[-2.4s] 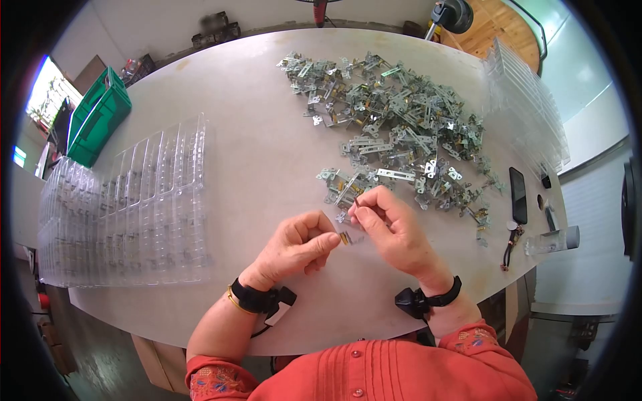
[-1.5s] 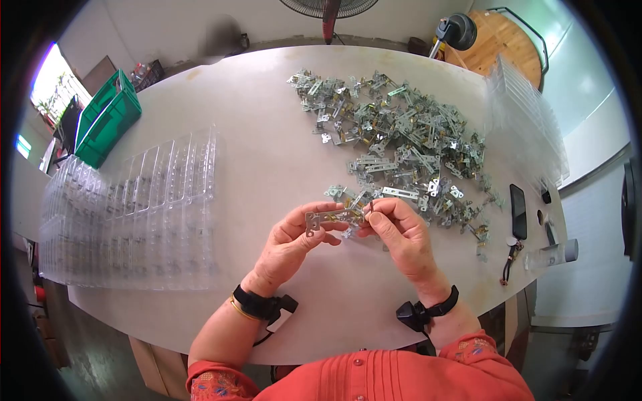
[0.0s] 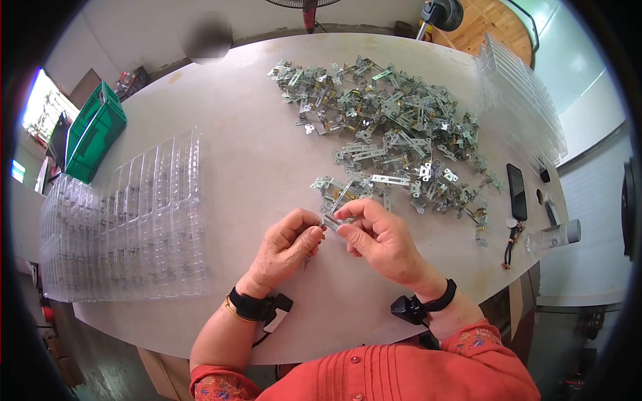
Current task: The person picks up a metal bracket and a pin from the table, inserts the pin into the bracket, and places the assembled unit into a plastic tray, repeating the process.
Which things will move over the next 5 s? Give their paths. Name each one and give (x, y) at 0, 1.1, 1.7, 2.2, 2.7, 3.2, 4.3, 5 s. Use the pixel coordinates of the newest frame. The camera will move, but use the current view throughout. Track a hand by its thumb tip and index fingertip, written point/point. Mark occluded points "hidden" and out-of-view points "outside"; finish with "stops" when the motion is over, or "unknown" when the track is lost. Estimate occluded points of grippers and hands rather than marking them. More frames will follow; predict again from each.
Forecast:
metal bracket with brass parts: (321, 229) (310, 235) (310, 234) (319, 233) (330, 242) (333, 228) (336, 211) (328, 220)
thin metal pin: (332, 220) (335, 211) (336, 215) (335, 216) (337, 226) (350, 213) (355, 201) (337, 218)
left hand: (318, 229)/(320, 229) (305, 216)/(316, 222) (306, 221)/(317, 226) (312, 225)/(319, 229) (326, 241)/(329, 242) (330, 241)/(327, 235) (323, 234)/(329, 226) (323, 235)/(322, 222)
right hand: (343, 229)/(343, 217) (346, 219)/(345, 214) (348, 222)/(349, 219) (347, 221)/(344, 217) (347, 226)/(343, 234) (357, 217)/(353, 214) (368, 205)/(364, 204) (350, 227)/(349, 221)

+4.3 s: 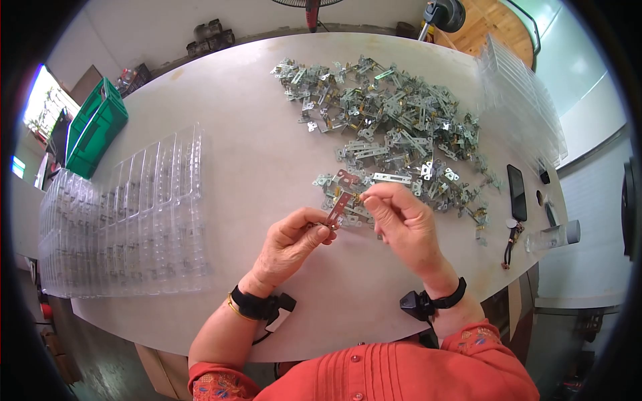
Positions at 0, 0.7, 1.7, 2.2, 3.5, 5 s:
metal bracket with brass parts: (338, 208) (330, 216) (293, 199) (280, 199) (129, 231) hidden
thin metal pin: (358, 197) (340, 214) (325, 234) (315, 252) (317, 252) (327, 298)
left hand: (325, 230)/(331, 223) (325, 232)/(324, 218) (294, 201)/(298, 206) (285, 205)/(281, 208) (135, 236)/(130, 238) (297, 243)/(289, 240)
right hand: (370, 202)/(367, 201) (352, 224)/(352, 218) (340, 232)/(341, 234) (325, 253)/(325, 259) (326, 252)/(328, 257) (337, 295)/(336, 295)

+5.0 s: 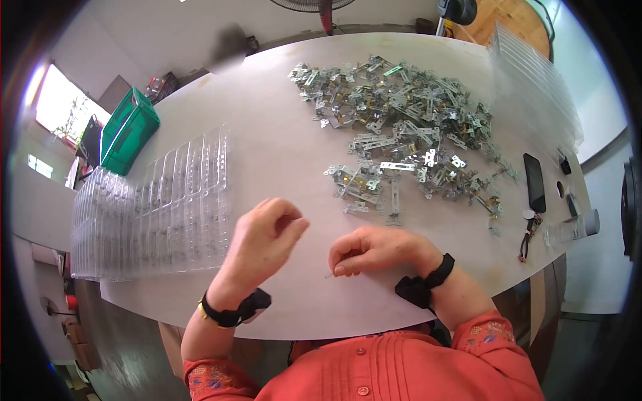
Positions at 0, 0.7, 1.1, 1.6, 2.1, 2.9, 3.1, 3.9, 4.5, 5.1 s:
thin metal pin: (329, 276) (332, 288) (329, 285) (330, 210) (341, 191) (336, 201) (337, 204) (342, 194) (341, 198) (344, 209)
metal bracket with brass parts: (339, 181) (361, 179) (346, 174) (322, 211) (320, 203) (325, 216) (326, 217) (316, 208) (323, 215) (330, 227)
left hand: (301, 222)/(294, 220) (349, 182)/(342, 181) (337, 168)/(335, 170) (313, 204)/(314, 206) (314, 209)/(317, 197) (323, 222)/(325, 207) (326, 226)/(329, 212) (310, 211)/(314, 199) (319, 219)/(322, 207) (326, 231)/(333, 218)
right hand: (337, 273)/(339, 275) (342, 284)/(343, 288) (340, 280)/(342, 284) (341, 213)/(337, 216) (350, 200)/(347, 198) (347, 206)/(343, 203) (348, 207)/(348, 206) (349, 200)/(352, 200) (354, 196)/(346, 197) (346, 208)/(348, 215)

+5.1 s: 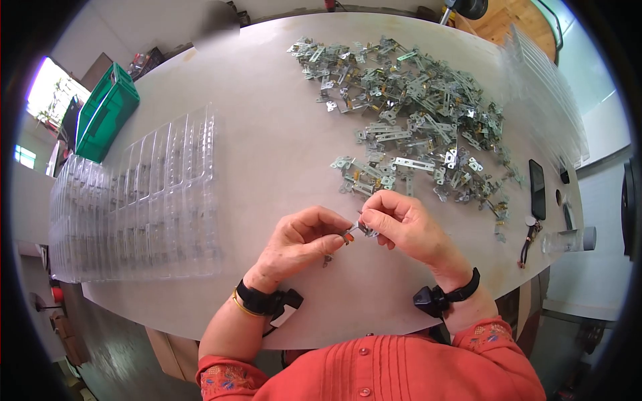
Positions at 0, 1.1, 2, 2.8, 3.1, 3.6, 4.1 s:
thin metal pin: (360, 213) (367, 192) (318, 174) (323, 194) (322, 203) (332, 172) (328, 181)
metal bracket with brass parts: (347, 237) (332, 206) (314, 203) (325, 219) (327, 222) (314, 211) (317, 214)
left hand: (338, 237)/(345, 222) (314, 219)/(327, 196) (301, 197)/(316, 191) (323, 213)/(331, 203) (332, 221)/(335, 212) (300, 205)/(315, 198) (304, 208)/(318, 201)
right hand: (364, 212)/(363, 220) (375, 198)/(365, 198) (333, 176)/(332, 169) (340, 202)/(334, 187) (338, 204)/(333, 196) (347, 180)/(345, 173) (345, 184)/(345, 177)

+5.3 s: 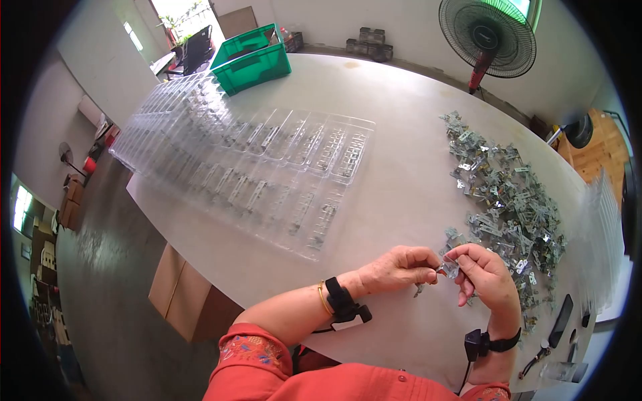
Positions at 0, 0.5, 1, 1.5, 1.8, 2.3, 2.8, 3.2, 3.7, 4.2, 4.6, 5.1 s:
thin metal pin: (451, 261) (450, 259) (449, 257) (447, 255) (454, 250) (467, 237) (454, 244) (451, 245) (443, 250) (464, 234) (467, 237) (474, 239)
metal bracket with brass parts: (437, 273) (435, 278) (434, 272) (434, 255) (441, 253) (447, 246) (442, 245) (441, 247) (440, 246) (449, 257) (452, 259) (456, 260)
left hand: (434, 276)/(439, 274) (434, 285)/(438, 278) (434, 282)/(439, 273) (431, 266)/(429, 258) (431, 251)/(437, 247) (433, 261)/(439, 252) (430, 262)/(434, 245) (431, 264)/(434, 248) (430, 259)/(433, 244) (432, 263)/(438, 260) (439, 266)/(445, 258) (444, 271)/(441, 263)
right hand: (462, 256)/(449, 259) (452, 267)/(452, 266) (456, 256)/(457, 252) (453, 255)/(454, 256) (461, 249)/(460, 251) (475, 243)/(475, 244) (463, 252)/(461, 246) (459, 254)/(461, 250) (453, 260)/(457, 258) (473, 244)/(475, 241) (474, 248)/(476, 249) (482, 250)/(484, 251)

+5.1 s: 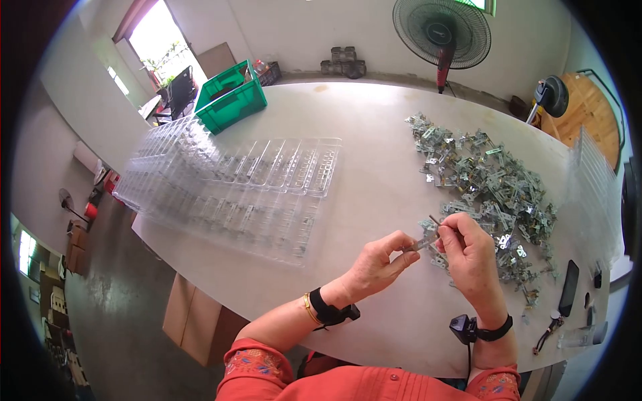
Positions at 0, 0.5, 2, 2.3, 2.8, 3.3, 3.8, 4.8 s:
thin metal pin: (434, 221) (434, 224) (364, 289) (363, 289) (363, 289) (395, 248) (466, 215) hidden
metal bracket with brass parts: (423, 244) (415, 242) (266, 164) (269, 162) (269, 163) hidden hidden hidden
left hand: (416, 257)/(413, 250) (405, 255)/(401, 245) (264, 168)/(255, 169) (265, 165)/(257, 168) (263, 167)/(255, 170) (306, 165)/(302, 166) (460, 224)/(464, 211) unknown
right hand: (444, 229)/(447, 230) (443, 233)/(446, 235) (376, 291)/(376, 293) (376, 291)/(376, 293) (375, 291)/(376, 293) (405, 255)/(401, 258) (470, 229)/(468, 225) unknown

